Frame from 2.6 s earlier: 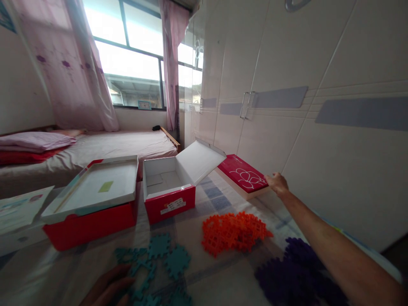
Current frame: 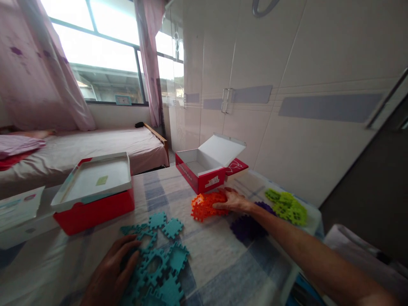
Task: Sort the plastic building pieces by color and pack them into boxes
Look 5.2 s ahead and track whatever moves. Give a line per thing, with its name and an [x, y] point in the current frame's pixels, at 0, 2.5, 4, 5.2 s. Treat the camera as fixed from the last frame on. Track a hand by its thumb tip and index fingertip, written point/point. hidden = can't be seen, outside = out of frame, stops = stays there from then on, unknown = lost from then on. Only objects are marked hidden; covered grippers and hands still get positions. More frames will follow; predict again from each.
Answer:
orange building pieces: [209, 206] [199, 211] [197, 168] [197, 168]
right hand: [215, 207]/[217, 193] [197, 219]/[200, 196] [218, 193]/[217, 186] [185, 211]/[187, 203]

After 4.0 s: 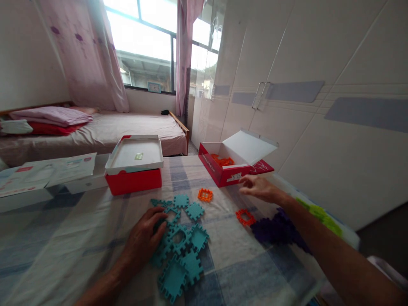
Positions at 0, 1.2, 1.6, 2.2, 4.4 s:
orange building pieces: [222, 161] [222, 161] [219, 153] [223, 161] [223, 161]
teal building pieces: [180, 243] [180, 243] [180, 243] [173, 239] [189, 248]
left hand: [166, 222]/[168, 219] [166, 222]/[169, 219] [154, 215]/[159, 210] [152, 211]/[159, 208] [125, 178]/[126, 166]
right hand: [242, 189]/[240, 182] [205, 199]/[208, 193] [217, 154]/[226, 145] [175, 291]/[186, 222] [271, 234]/[273, 216]

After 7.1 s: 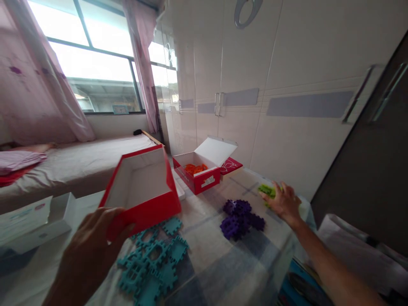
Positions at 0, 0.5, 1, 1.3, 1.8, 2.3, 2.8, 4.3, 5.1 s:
red shoebox with white interior: [142, 190] [173, 196] [170, 205] [177, 210] [189, 225] [186, 220] [184, 219] [182, 221] [177, 223]
lime green building pieces: [269, 192] [270, 197] [263, 188] [178, 181] [176, 222] stops
left hand: [133, 225]/[128, 219] [166, 231]/[165, 224] [168, 231]/[171, 220] [172, 237]/[175, 228] [181, 272]/[183, 256] [180, 264]/[185, 250] [183, 262]/[189, 251] stops
right hand: [262, 193]/[271, 184] [269, 196]/[272, 191] [251, 174]/[251, 173] [168, 189]/[168, 183] [259, 183]/[265, 177] [255, 191]/[258, 185] [244, 178]/[245, 172] [254, 199]/[252, 194] [262, 193]/[264, 193]

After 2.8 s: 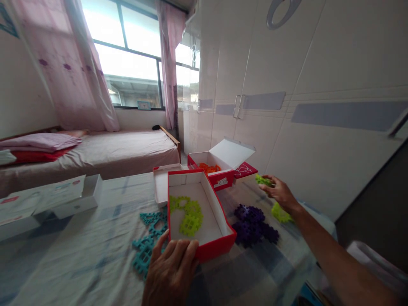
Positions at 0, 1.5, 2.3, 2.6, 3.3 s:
right hand: [260, 184]/[261, 178] [267, 208]/[266, 203] [277, 204]/[279, 203] unknown

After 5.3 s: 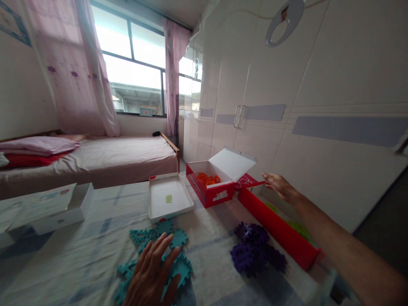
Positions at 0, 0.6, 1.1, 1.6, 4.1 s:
left hand: [175, 272]/[180, 251] [174, 273]/[182, 255] [173, 272]/[182, 258] [173, 261]/[181, 246] [153, 260]/[164, 249]
right hand: [263, 174]/[262, 176] [225, 155]/[224, 155] [206, 182]/[211, 176] [204, 185]/[207, 177] unknown

